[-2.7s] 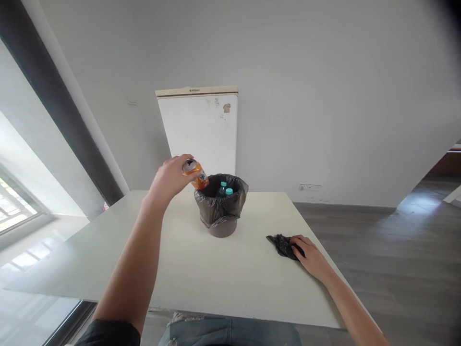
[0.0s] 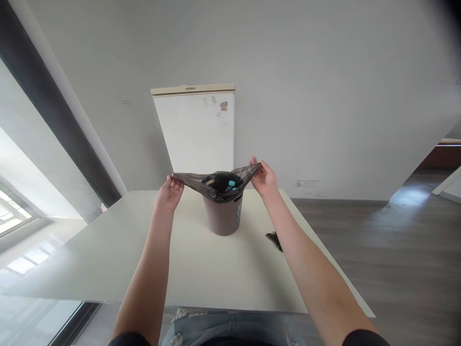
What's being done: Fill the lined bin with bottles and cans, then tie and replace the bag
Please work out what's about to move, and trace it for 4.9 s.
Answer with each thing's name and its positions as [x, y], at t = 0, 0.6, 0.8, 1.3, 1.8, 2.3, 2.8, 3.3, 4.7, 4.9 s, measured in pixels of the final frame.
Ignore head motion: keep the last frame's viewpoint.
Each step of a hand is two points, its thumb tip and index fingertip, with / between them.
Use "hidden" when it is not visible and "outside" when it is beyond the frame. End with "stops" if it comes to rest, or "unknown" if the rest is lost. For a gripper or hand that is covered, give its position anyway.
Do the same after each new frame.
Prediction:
left hand: [171, 176]/[171, 176] [173, 182]/[168, 177] [191, 190]/[182, 183] [192, 177]/[191, 172] [165, 182]/[163, 183] [196, 178]/[198, 174] [172, 168]/[178, 173] [167, 181]/[171, 179] [197, 167]/[204, 166] [217, 169]/[220, 166]
right hand: [260, 162]/[262, 164] [262, 171]/[269, 167] [258, 182]/[266, 174] [258, 169]/[258, 166] [283, 177]/[291, 168] [260, 174]/[255, 176] [271, 160]/[264, 174] [274, 168]/[267, 173] [242, 165]/[244, 167] [230, 171]/[232, 172]

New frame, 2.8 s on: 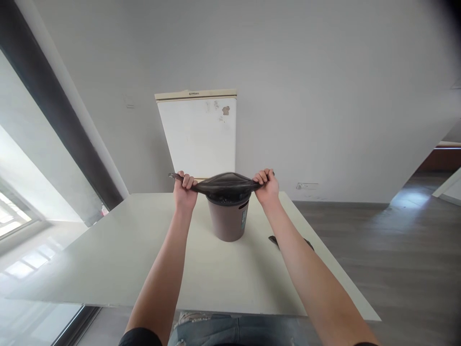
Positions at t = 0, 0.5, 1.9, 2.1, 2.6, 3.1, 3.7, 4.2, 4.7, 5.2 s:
left hand: [178, 171]/[183, 176] [172, 184]/[176, 182] [202, 170]/[208, 169] [222, 172]/[225, 169] [238, 179]/[237, 179] [229, 174]/[229, 174] [229, 183]/[230, 187] [226, 181]/[223, 187] [231, 178]/[227, 184] [212, 183]/[210, 178]
right hand: [274, 163]/[268, 176] [278, 170]/[270, 176] [246, 168]/[248, 169] [234, 174]/[236, 174] [231, 184]/[233, 187] [235, 179]/[234, 187] [232, 183]/[234, 188] [231, 184]/[227, 174] [233, 181]/[233, 186] [245, 182]/[248, 188]

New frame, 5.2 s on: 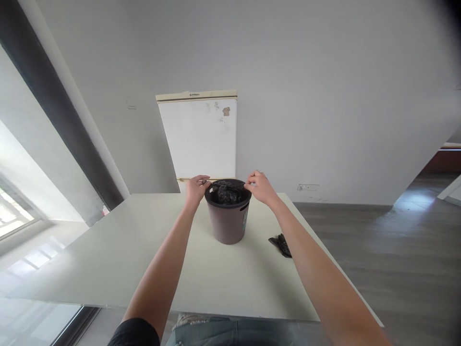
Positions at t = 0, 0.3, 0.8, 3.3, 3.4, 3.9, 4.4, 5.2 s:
black trash bag with bottles and cans: [228, 194] [227, 194] [228, 192] [269, 197] [270, 202] [274, 208] stops
empty black trash bag: [282, 245] [282, 245] [282, 245] [282, 245] [282, 245] [282, 245] [282, 245] [217, 247]
left hand: [211, 184]/[210, 179] [205, 184]/[203, 183] [217, 174]/[213, 172] [200, 227]/[202, 229] [201, 227]/[202, 229] [201, 227]/[202, 229] [201, 227]/[202, 229] [205, 245]/[214, 238]
right hand: [245, 184]/[247, 190] [255, 189]/[259, 195] [240, 181]/[242, 187] [309, 179]/[306, 187] [312, 183]/[309, 190] [308, 193]/[304, 195] unknown

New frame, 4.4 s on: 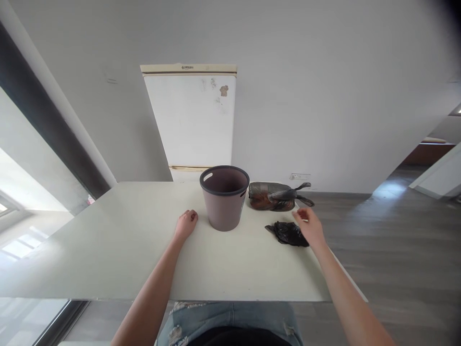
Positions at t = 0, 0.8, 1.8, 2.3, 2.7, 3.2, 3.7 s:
empty black trash bag: [290, 234] [218, 238] [184, 242] [198, 251] [211, 249] [218, 252] [222, 254]
left hand: [196, 216]/[197, 218] [201, 235]/[210, 227] [175, 209]/[185, 215] unknown

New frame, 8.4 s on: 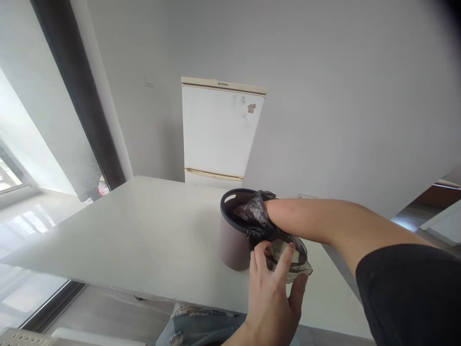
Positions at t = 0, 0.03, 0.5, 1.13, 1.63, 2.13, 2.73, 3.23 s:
empty black trash bag: [267, 226] [267, 226] [271, 223] [253, 220] [243, 209] [243, 213] [247, 214] [243, 223]
left hand: [294, 278]/[294, 247] [292, 276]/[292, 244] [308, 266]/[301, 239] [214, 206]/[205, 199] [196, 216]/[198, 208] [203, 234]/[210, 224] [216, 237]/[220, 238] [211, 245]/[216, 252]

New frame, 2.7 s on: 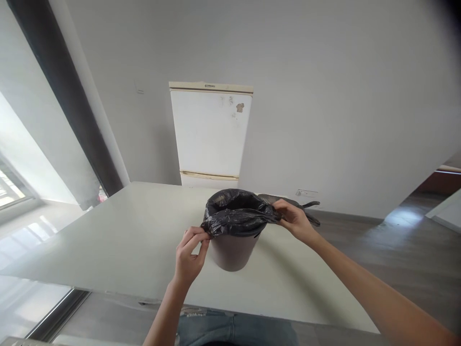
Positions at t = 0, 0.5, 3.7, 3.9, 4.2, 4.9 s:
empty black trash bag: [236, 213] [235, 223] [239, 225] [239, 224] [239, 224] [233, 216]
mauve plastic waste bin: [233, 245] [233, 245] [234, 241] [234, 241] [235, 240] [232, 233]
left hand: [205, 238]/[209, 239] [205, 246]/[210, 252] [222, 258]/[211, 228] [222, 258]/[211, 228] [222, 257]/[209, 227] [212, 242]/[202, 225]
right hand: [276, 217]/[274, 211] [274, 225]/[274, 233] unknown

